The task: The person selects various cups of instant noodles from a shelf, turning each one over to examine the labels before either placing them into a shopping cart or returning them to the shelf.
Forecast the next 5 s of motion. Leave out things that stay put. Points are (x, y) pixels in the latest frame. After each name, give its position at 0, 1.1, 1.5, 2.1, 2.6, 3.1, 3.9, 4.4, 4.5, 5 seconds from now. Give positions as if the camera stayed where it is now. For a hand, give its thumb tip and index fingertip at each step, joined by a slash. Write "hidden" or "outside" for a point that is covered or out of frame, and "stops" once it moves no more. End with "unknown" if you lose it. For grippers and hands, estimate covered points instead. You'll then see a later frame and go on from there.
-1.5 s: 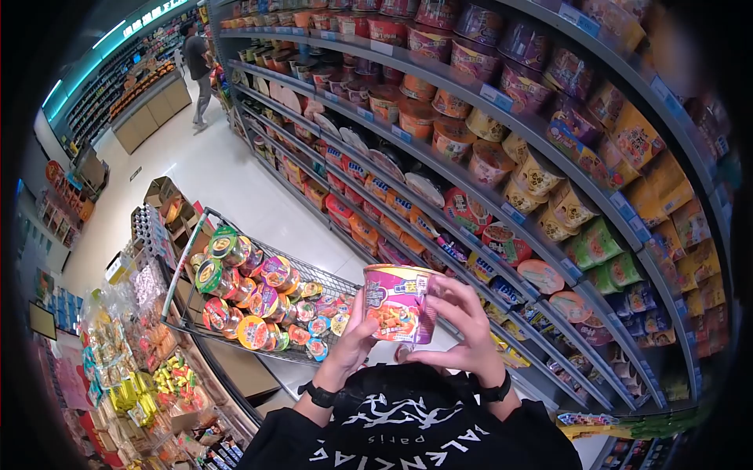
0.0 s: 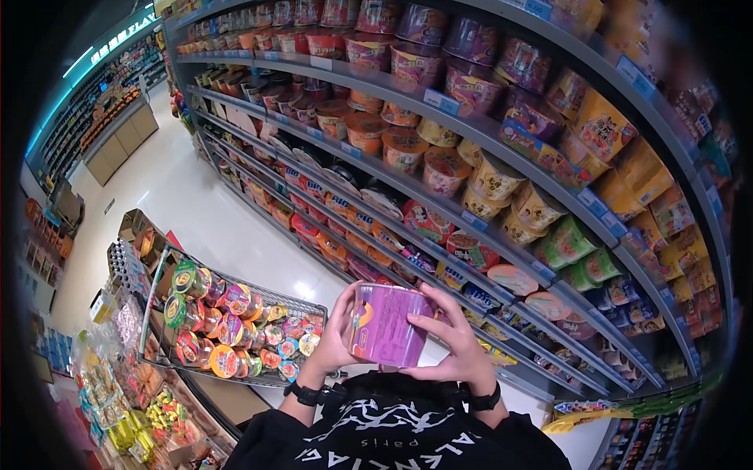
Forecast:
purple instant noodle cup: (387, 325) (408, 310) (403, 316) (404, 316) (409, 303) (406, 279) (500, 116) (526, 96) stops
left hand: (379, 365)/(356, 283) (399, 355)/(370, 277) (402, 358)/(364, 285) (395, 340)/(371, 287) (403, 367)/(365, 281) (408, 312)/(398, 268) (541, 160)/(521, 111) (549, 120)/(532, 74) (546, 117)/(531, 74) (536, 109)/(529, 85)
right hand: (405, 373)/(403, 320) (429, 354)/(447, 279) (417, 362)/(450, 280) (423, 347)/(445, 282) (430, 323)/(452, 284) (430, 310)/(448, 254) (533, 160)/(571, 140) (547, 127)/(575, 114) (544, 126)/(573, 111) (537, 130)/(549, 111)

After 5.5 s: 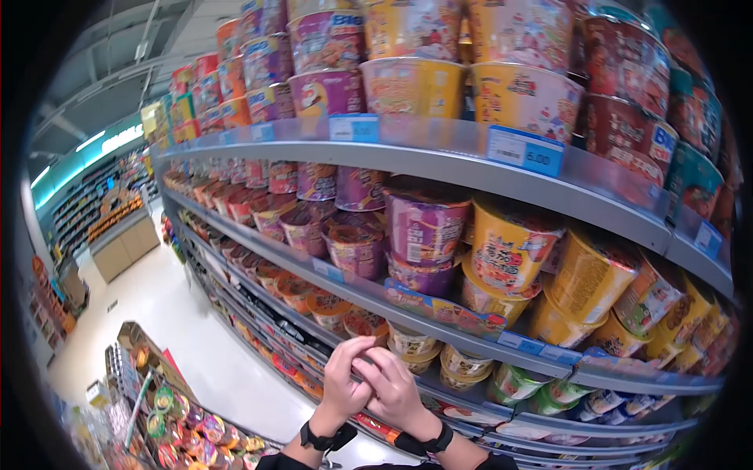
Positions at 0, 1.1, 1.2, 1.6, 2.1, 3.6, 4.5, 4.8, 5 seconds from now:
purple instant noodle cup: (213, 428) (213, 428) (213, 428) (213, 428) (213, 428) (201, 421) outside outside outside
left hand: (374, 366)/(368, 341) outside outside outside outside (218, 421)/(208, 407) outside/(193, 462) outside/(169, 439) outside/(174, 436)
right hand: (364, 384)/(357, 360) outside outside outside outside/(215, 465) outside/(227, 463) outside/(219, 458) outside/(220, 458) outside/(218, 458)

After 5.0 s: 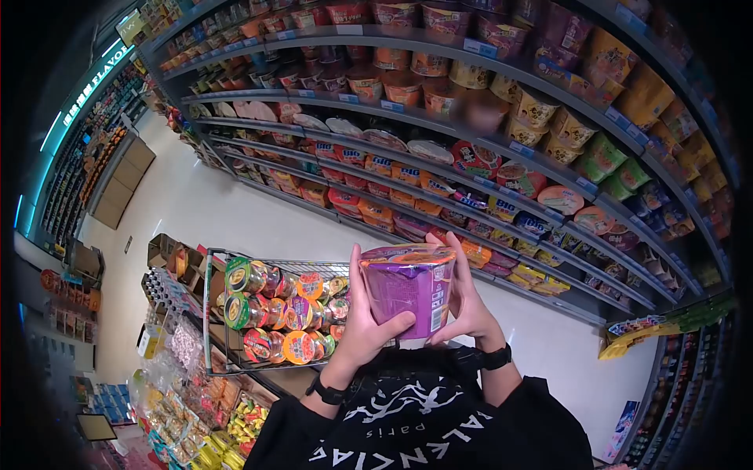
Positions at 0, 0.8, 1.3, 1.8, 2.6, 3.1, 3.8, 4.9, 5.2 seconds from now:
purple instant noodle cup: (408, 290) (446, 284) (450, 291) (471, 298) (513, 297) (520, 259) (502, 166) (507, 24) (490, 49)
left hand: (414, 317)/(357, 249) (440, 336)/(397, 248) (461, 333)/(405, 252) (494, 330)/(437, 255) (522, 341)/(505, 280) (527, 289)/(494, 241) (513, 203)/(468, 126) (503, 38)/outside (506, 81)/(480, 39)
right hand: (432, 345)/(449, 231) (491, 325)/(481, 233) (477, 333)/(506, 237) (506, 327)/(537, 253) (544, 340)/(578, 277) (562, 281)/(555, 239) (517, 184)/(540, 144) (496, 43)/(526, 28) (492, 58)/(514, 43)

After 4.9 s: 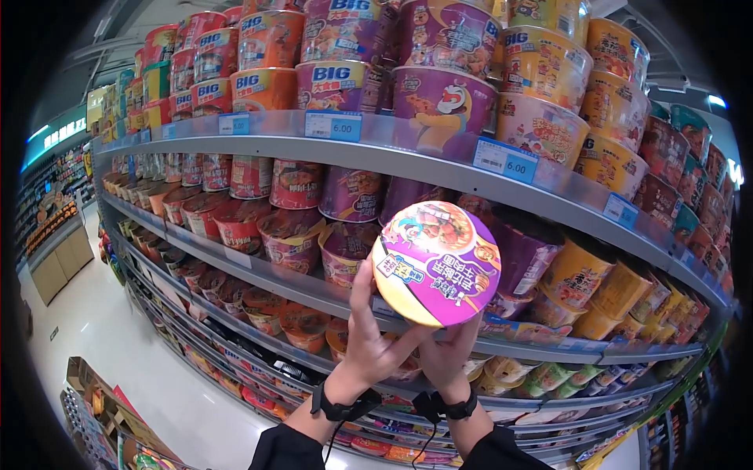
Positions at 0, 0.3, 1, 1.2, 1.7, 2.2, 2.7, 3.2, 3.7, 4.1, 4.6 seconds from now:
purple instant noodle cup: (435, 268) (409, 307) (466, 292) (458, 253) (453, 242) (442, 232) stops
left hand: (426, 325)/(361, 264) (425, 374)/(393, 312) (438, 350)/(407, 293) (436, 314)/(405, 252) (417, 293)/(410, 261) (417, 299)/(414, 266) (381, 406)/(381, 385) outside outside outside outside
right hand: (415, 322)/(463, 286) (405, 360)/(441, 334) (416, 345)/(477, 297) (434, 311)/(490, 277) (427, 295)/(470, 272) (427, 301)/(453, 266) (405, 395)/(409, 379) (390, 444)/(383, 438) outside outside outside

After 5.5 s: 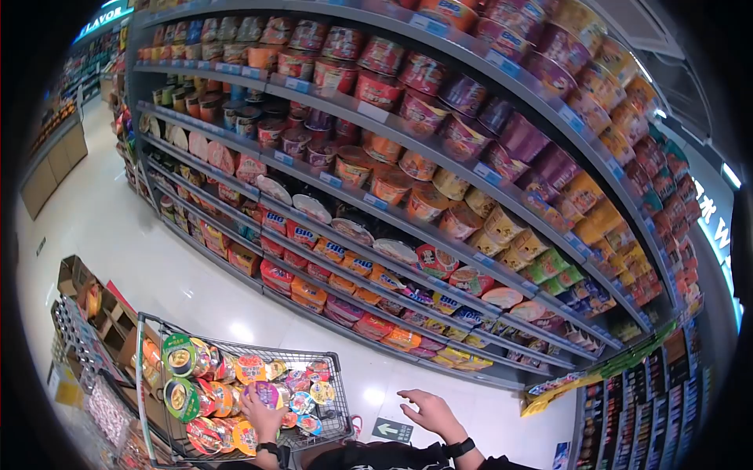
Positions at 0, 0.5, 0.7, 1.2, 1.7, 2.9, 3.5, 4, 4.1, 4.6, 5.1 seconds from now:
purple instant noodle cup: (265, 397) (406, 395) (439, 395) (436, 413) (456, 402) (463, 410) (468, 414) (489, 395) (488, 396) (488, 371) (484, 379)
left hand: (286, 408)/(251, 385) (422, 422)/(380, 373) (431, 435)/(393, 377) (462, 439)/(399, 389) (465, 436)/(437, 391) (441, 437)/(426, 377) (461, 447)/(430, 384) (488, 431)/(479, 407) (486, 427)/(483, 413) (491, 416)/(494, 404) (499, 418)/(463, 374)
right hand: (403, 408)/(400, 395) (403, 418)/(427, 371) (444, 431)/(447, 368) (464, 405)/(442, 384) (472, 382)/(445, 377) (462, 433)/(480, 393) (474, 436)/(491, 371) (476, 410)/(523, 373) (475, 411)/(520, 371) (494, 408)/(490, 356) (499, 368)/(474, 357)

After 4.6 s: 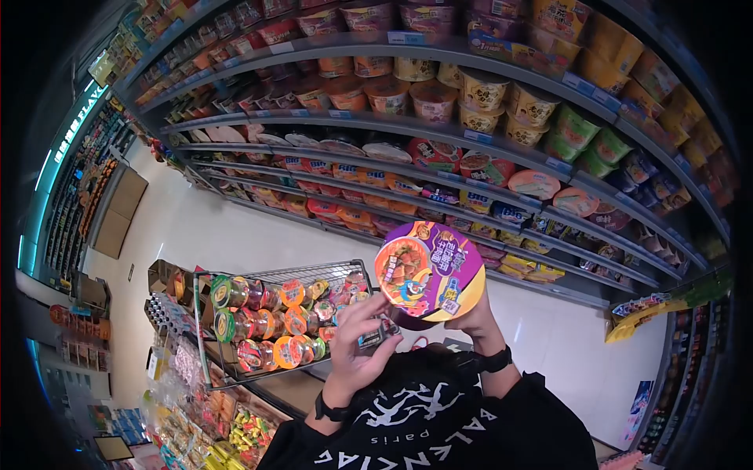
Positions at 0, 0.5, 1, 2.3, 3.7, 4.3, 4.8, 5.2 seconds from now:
purple instant noodle cup: (429, 274) (406, 284) (340, 246) (278, 195) outside stops
orange-lidded instant noodle cup: (289, 352) (289, 352) (289, 352) (289, 352) (289, 352) (289, 352) (292, 330) (300, 330)
left hand: (400, 337)/(372, 317) (401, 343)/(353, 271) (353, 294)/(282, 240) (262, 210)/(255, 195) (287, 209)/(282, 198) (277, 219)/(272, 210) (279, 317)/(266, 319) (285, 322)/(256, 325)
right hand: (434, 330)/(450, 254) (450, 272)/(427, 255) (377, 226)/(362, 216) (269, 216)/(298, 165) outside (341, 5)/outside (347, 180)/(344, 171) (367, 202)/(365, 191)

